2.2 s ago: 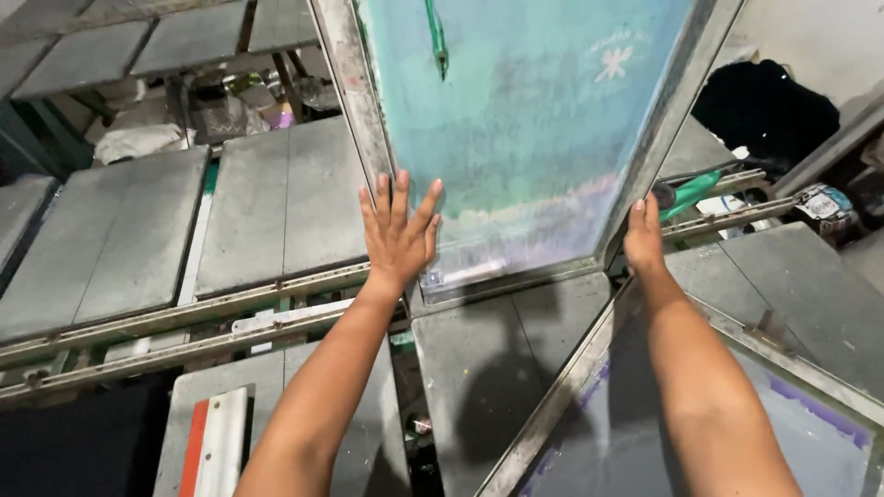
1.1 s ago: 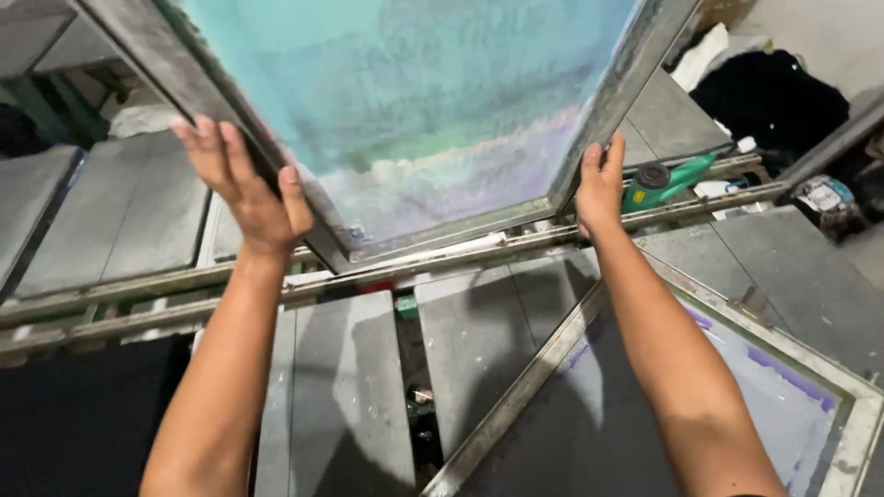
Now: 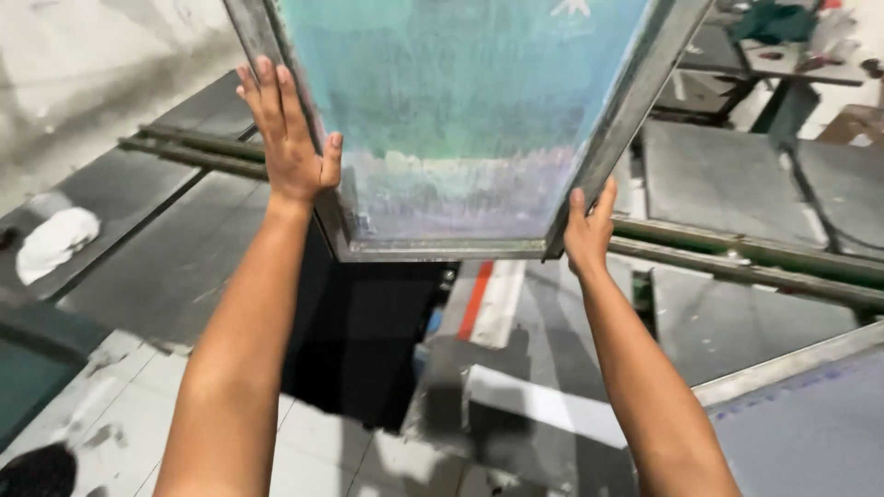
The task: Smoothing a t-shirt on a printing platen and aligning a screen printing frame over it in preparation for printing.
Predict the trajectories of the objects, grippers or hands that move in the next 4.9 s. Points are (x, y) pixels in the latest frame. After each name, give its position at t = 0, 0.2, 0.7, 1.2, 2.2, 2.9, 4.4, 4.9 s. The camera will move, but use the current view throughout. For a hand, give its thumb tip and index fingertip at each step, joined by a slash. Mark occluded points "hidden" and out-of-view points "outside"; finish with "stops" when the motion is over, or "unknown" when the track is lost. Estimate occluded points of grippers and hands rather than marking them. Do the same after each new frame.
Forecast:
silver screen frame with teal mesh: (463, 76) (388, 77) (316, 64) (259, 37) (242, 63) (248, 75) (260, 74) (260, 82)
left hand: (338, 133)/(285, 74) (252, 134)/(192, 81) (174, 96)/(122, 50) (123, 60)/(77, 18) (124, 61)/(101, 33) (137, 67)/(120, 42) (164, 73)/(144, 47) (165, 73)/(145, 55)
right hand: (578, 192)/(611, 176) (517, 190)/(547, 172) (433, 153)/(459, 138) (367, 132)/(388, 119) (313, 140)/(329, 130) (312, 148)/(332, 142) stops

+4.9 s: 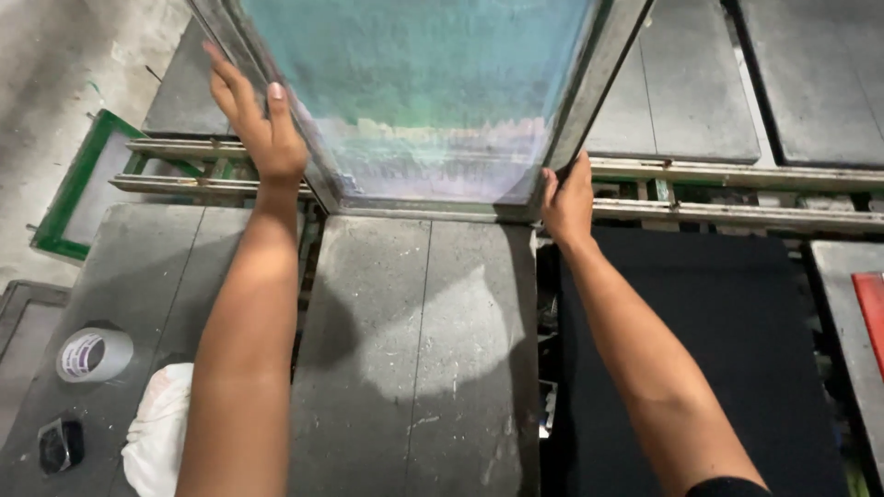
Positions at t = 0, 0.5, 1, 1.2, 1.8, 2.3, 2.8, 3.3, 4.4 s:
silver screen frame with teal mesh: (421, 48) (413, 35) (407, 31) (405, 27) (407, 25) (415, 89) stops
left hand: (267, 86)/(210, 51) (254, 75)/(202, 48) (262, 81)/(211, 41) (264, 88)/(214, 49) (295, 103)/(225, 67) (475, 306)/(464, 273) outside/(738, 447) outside outside
right hand: (551, 171)/(576, 144) (538, 172)/(553, 156) (532, 168)/(551, 150) (532, 169)/(558, 143) (527, 175)/(571, 136) (552, 313)/(571, 268) outside/(787, 470) outside outside

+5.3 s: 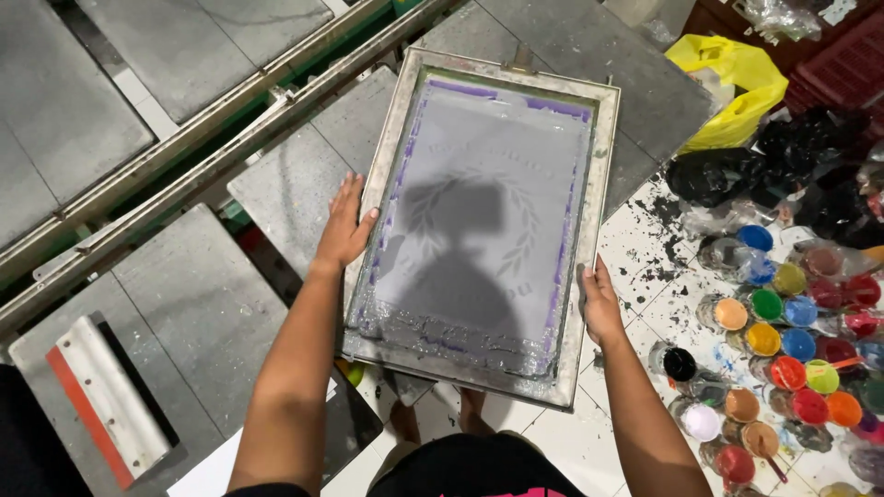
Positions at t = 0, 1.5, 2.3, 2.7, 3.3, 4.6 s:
screen frame with purple laurel stencil: (481, 224) (350, 296) outside outside (92, 474) outside
left hand: (376, 210)/(362, 176) (124, 449)/(154, 362) outside outside outside outside
right hand: (591, 274)/(599, 258) (506, 280)/(502, 246) (300, 403)/(303, 364) (277, 386)/(268, 377) (228, 333)/(242, 322) (105, 234)/(111, 263)

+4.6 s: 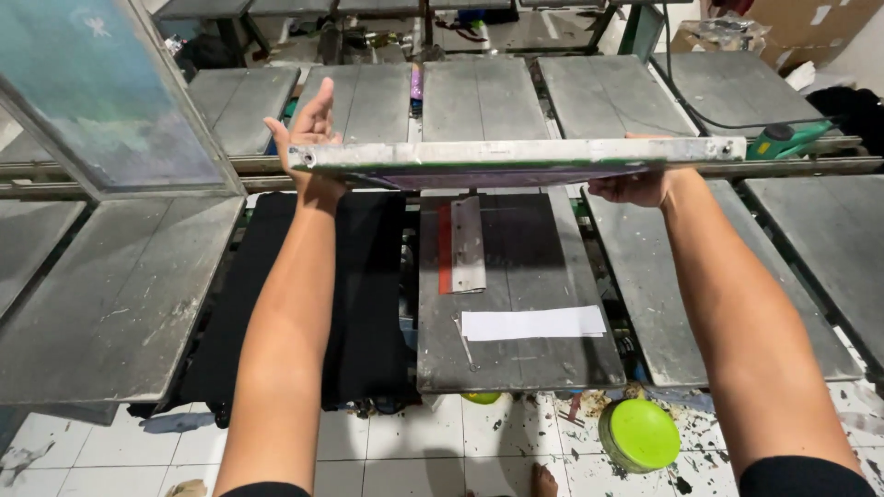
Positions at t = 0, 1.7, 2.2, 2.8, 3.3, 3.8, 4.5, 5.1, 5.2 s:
screen frame with purple laurel stencil: (511, 162) (481, 58) (479, 48) (468, 64) (470, 68) (471, 107) stops
left hand: (264, 122)/(328, 88) (324, 55)/(306, 21) (329, 97)/(311, 58) unknown
right hand: (620, 144)/(595, 161) (572, 73)/(589, 41) (563, 69)/(591, 38) (563, 73)/(570, 52) (560, 96)/(574, 76) (556, 177)/(577, 147) (520, 269)/(541, 238) (546, 154)/(570, 135) (548, 145)/(568, 128)

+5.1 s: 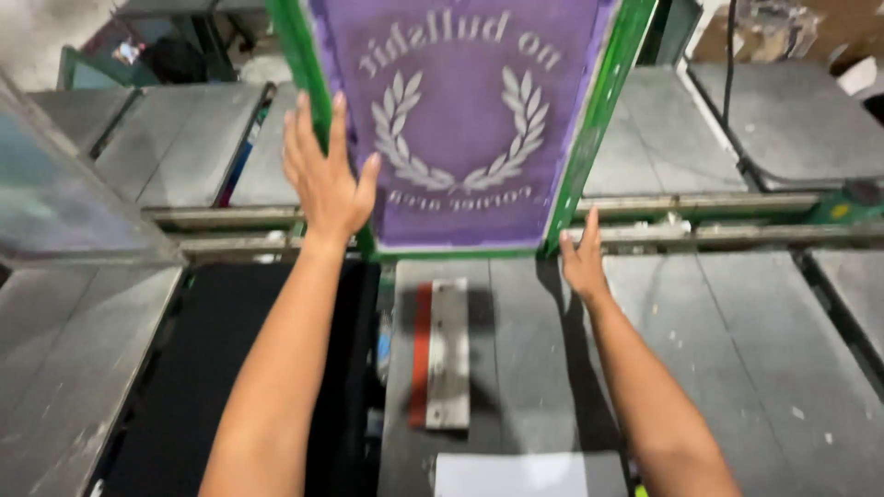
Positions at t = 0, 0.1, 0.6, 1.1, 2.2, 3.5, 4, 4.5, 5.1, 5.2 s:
screen frame with purple laurel stencil: (463, 104) (463, 104) (459, 101) (455, 102) (436, 122) (495, 116) (524, 115) (523, 116) (544, 120) (533, 117)
left hand: (379, 157)/(343, 102) (382, 165)/(345, 116) (380, 186)/(333, 150) (383, 191)/(334, 152) (339, 211)/(296, 184) (353, 194)/(341, 161) (404, 216)/(382, 170) (411, 211)/(374, 169) (434, 213)/(386, 167) (426, 209)/(376, 164)
right hand: (563, 232)/(594, 205) (565, 217)/(592, 192) (569, 218)/(586, 194) (566, 220)/(584, 194) (565, 215)/(581, 194) (602, 223)/(628, 200) (630, 218)/(647, 196) (619, 221)/(642, 199) (636, 223)/(659, 204) (624, 225)/(647, 207)

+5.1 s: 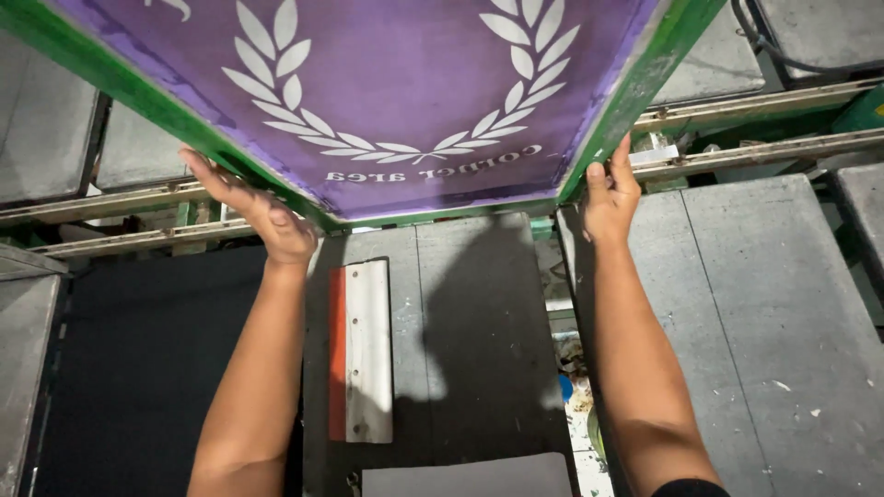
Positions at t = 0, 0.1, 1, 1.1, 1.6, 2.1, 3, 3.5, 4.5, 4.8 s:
screen frame with purple laurel stencil: (407, 48) (389, 44) (235, 71) (229, 73) (213, 51) (252, 56) (264, 69) (266, 74) (243, 135) (246, 157)
left hand: (278, 216)/(186, 159) (261, 216)/(163, 159) (116, 256)/outside (115, 248)/outside (79, 226)/outside (121, 235)/outside (131, 228)/(35, 200) (145, 234)/(49, 203) (160, 272)/(69, 243) (166, 276)/(74, 250)
right hand: (598, 164)/(628, 136) (583, 168)/(612, 140) (510, 174)/(533, 144) (503, 174)/(526, 144) (507, 143)/(534, 99) (527, 155)/(556, 120) (503, 174)/(525, 143) (503, 177)/(526, 144) (504, 190)/(514, 161) (505, 194)/(506, 174)

